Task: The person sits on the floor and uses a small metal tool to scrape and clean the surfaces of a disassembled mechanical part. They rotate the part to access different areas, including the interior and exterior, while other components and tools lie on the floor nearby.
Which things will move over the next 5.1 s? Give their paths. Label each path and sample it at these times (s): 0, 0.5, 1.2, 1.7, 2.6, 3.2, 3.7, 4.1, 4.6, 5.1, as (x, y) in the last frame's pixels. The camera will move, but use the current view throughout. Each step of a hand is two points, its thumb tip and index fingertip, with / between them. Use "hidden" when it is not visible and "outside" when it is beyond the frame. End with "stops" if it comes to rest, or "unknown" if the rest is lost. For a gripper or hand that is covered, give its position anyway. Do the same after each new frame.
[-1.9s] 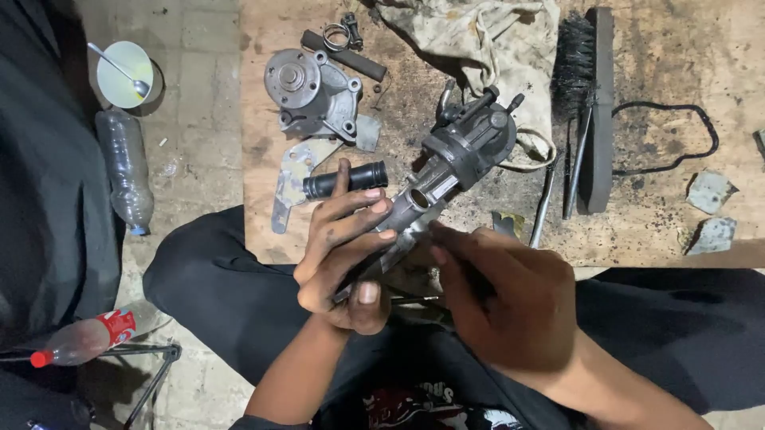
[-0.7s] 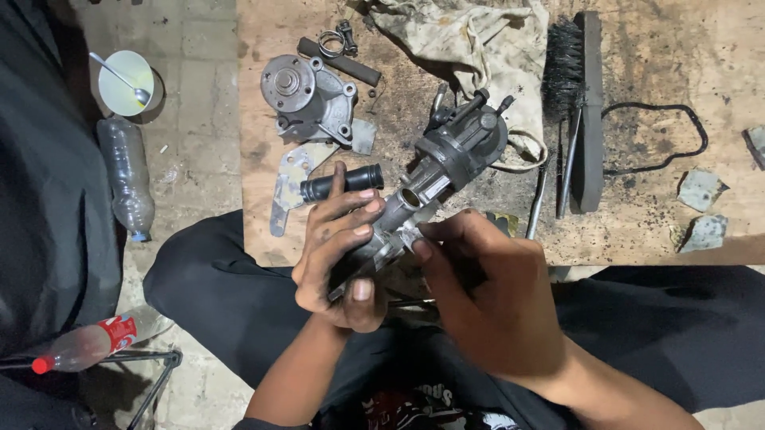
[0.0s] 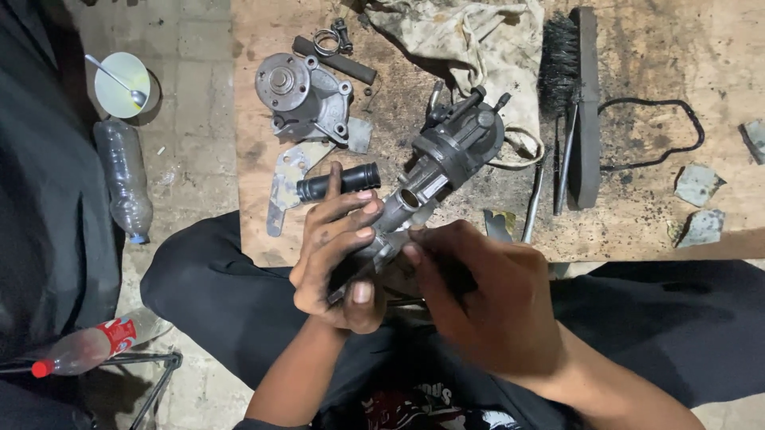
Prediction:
small flat metal scraper blade: (440, 260) (449, 255) (481, 221) (479, 198) (460, 213) (440, 219) (445, 218) (458, 214) (454, 217) (445, 224)
right hand: (412, 257)/(418, 247) (421, 254)/(426, 248) (456, 209)/(461, 205) (470, 186)/(468, 169) (465, 177)/(460, 191) (443, 218)/(440, 197) (449, 202)/(446, 190) (459, 189)/(457, 186) (455, 198)/(452, 177) (454, 200)/(453, 202)

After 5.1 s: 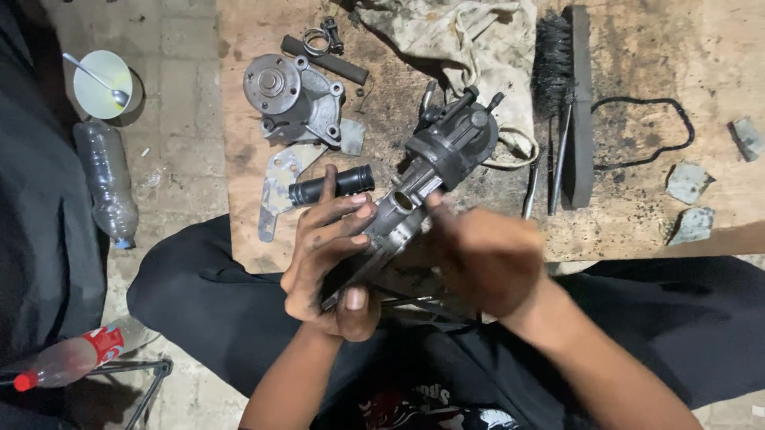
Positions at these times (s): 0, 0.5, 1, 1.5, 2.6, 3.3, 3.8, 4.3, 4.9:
small flat metal scraper blade: (436, 225) (428, 223) (434, 219) (444, 210) (442, 214) (432, 229) (431, 230) (452, 209) (451, 212)
right hand: (444, 200)/(444, 202) (430, 214)/(428, 206) (431, 204)/(458, 254) (440, 201)/(438, 188) (439, 189)/(441, 205) (423, 226)/(423, 219) (420, 212)/(449, 256) (442, 200)/(439, 192) (434, 196)/(437, 205)

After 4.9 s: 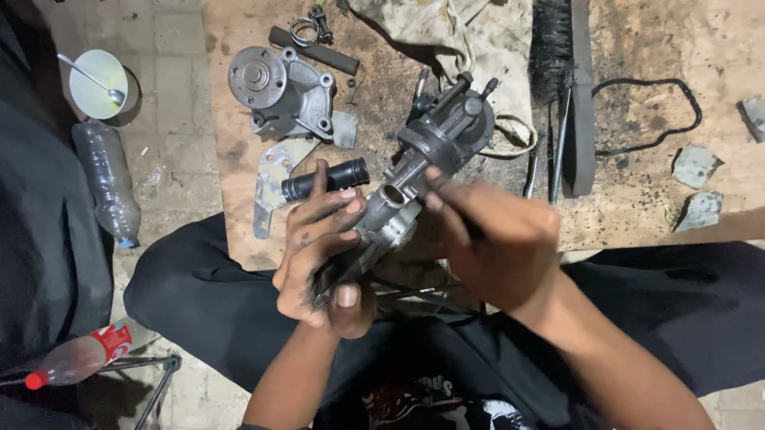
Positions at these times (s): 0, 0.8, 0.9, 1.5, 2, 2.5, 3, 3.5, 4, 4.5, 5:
grey metal engine housing with pump: (397, 190) (398, 192) (401, 201) (399, 177) (396, 179) (425, 203) (438, 208) (440, 207) (436, 203) stops
small flat metal scraper blade: (449, 205) (453, 219) (506, 181) (527, 152) (534, 156) (537, 94) (507, 208) (490, 238) (491, 232) (493, 229) (487, 233)
left hand: (345, 282)/(355, 241) (340, 280)/(350, 240) (329, 285)/(343, 240) (293, 161)/(310, 101) (302, 158)/(331, 113) (426, 298)/(420, 287) (437, 312)/(435, 296) (441, 315)/(439, 292) (444, 318)/(436, 288) (433, 314)/(434, 287) (429, 314)/(431, 288)
right hand: (432, 189)/(435, 198) (434, 210)/(427, 201) (492, 185)/(491, 167) (531, 160)/(530, 148) (536, 171)/(534, 158) (531, 118)/(532, 98) (517, 218)/(513, 202) (508, 220)/(500, 233) (506, 227)/(499, 223) (506, 224)/(500, 231) (496, 228)/(489, 236)

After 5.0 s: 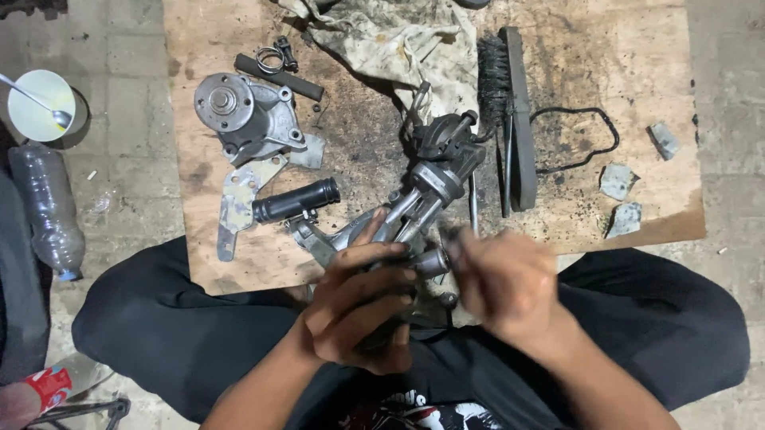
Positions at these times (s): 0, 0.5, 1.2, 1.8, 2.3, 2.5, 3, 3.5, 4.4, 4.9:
small flat metal scraper blade: (454, 248) (451, 247) (465, 233) (469, 221) (461, 230) (461, 226) (458, 233) (455, 241) (448, 254) (451, 252)
left hand: (408, 328)/(409, 302) (408, 327)/(407, 304) (413, 329)/(413, 309) (418, 331)/(422, 313) (420, 334)/(424, 313) (417, 327)/(422, 310) (428, 357)/(429, 316) (426, 360)/(425, 319) stops
right hand: (462, 244)/(456, 251) (465, 247)/(453, 251) (485, 247)/(473, 231) (490, 246)/(480, 222) (482, 250)/(472, 239) (484, 244)/(475, 236) (479, 261)/(466, 238) (485, 262)/(468, 243) (480, 270)/(467, 252) (481, 278)/(468, 257)

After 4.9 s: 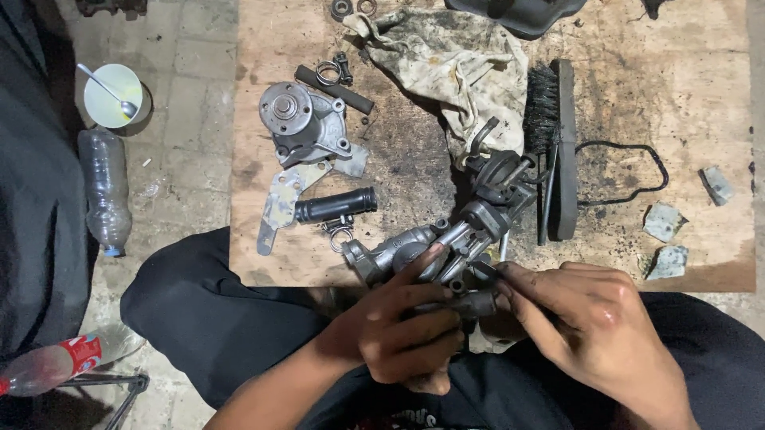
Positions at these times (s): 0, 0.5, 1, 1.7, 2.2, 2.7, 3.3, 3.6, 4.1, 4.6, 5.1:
small flat metal scraper blade: (490, 274) (486, 276) (483, 277) (490, 268) (486, 273) (498, 257) (504, 246) (495, 261) (483, 263) (493, 256) (505, 256)
left hand: (457, 374)/(459, 338) (459, 377)/(463, 339) (460, 377)/(462, 339) (454, 359)/(460, 338) (451, 355)/(457, 332) (450, 356)/(456, 334) (444, 354)/(448, 327) (445, 358)/(452, 338) (443, 355)/(451, 336) (442, 361)/(449, 341) (450, 365)/(457, 344)
right hand: (519, 303)/(508, 281) (513, 301)/(500, 278) (514, 304)/(499, 278) (513, 294)/(498, 269) (510, 300)/(493, 274) (513, 282)/(507, 263) (513, 265)/(513, 247) (516, 288)/(508, 264) (507, 296)/(496, 263) (524, 292)/(518, 271) (533, 295)/(524, 272)

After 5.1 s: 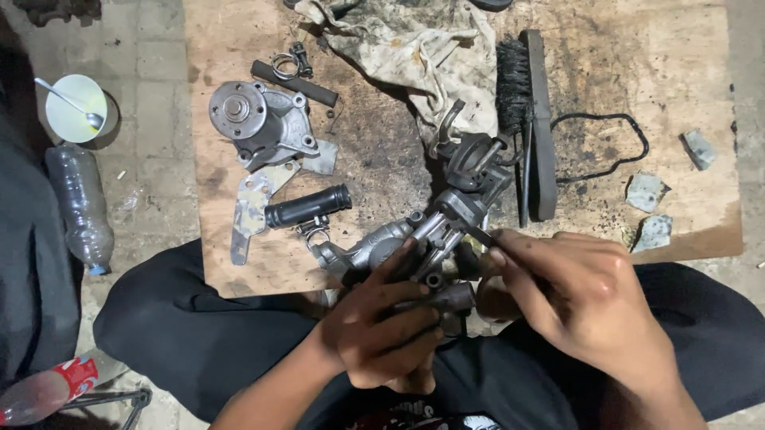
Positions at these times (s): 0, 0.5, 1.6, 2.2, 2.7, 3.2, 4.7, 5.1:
grey metal engine housing with pump: (432, 241) (440, 246) (435, 246) (437, 246) (436, 245) (431, 239) (413, 224) (409, 221)
small flat metal scraper blade: (485, 239) (485, 252) (463, 263) (459, 263) (475, 240) (498, 237) (474, 213) (465, 213)
left hand: (432, 359)/(440, 335) (457, 347)/(454, 339) (454, 336)/(457, 332) (454, 339)/(452, 336) (457, 339)/(447, 338) (439, 358)/(437, 332) (390, 314)/(382, 294) (385, 311)/(376, 288)
right hand: (516, 277)/(506, 254) (505, 271)/(518, 272) (491, 269)/(512, 286) (481, 278)/(511, 294) (501, 251)/(528, 271) (513, 256)/(509, 243) (490, 233)/(484, 215) (485, 217)/(479, 215)

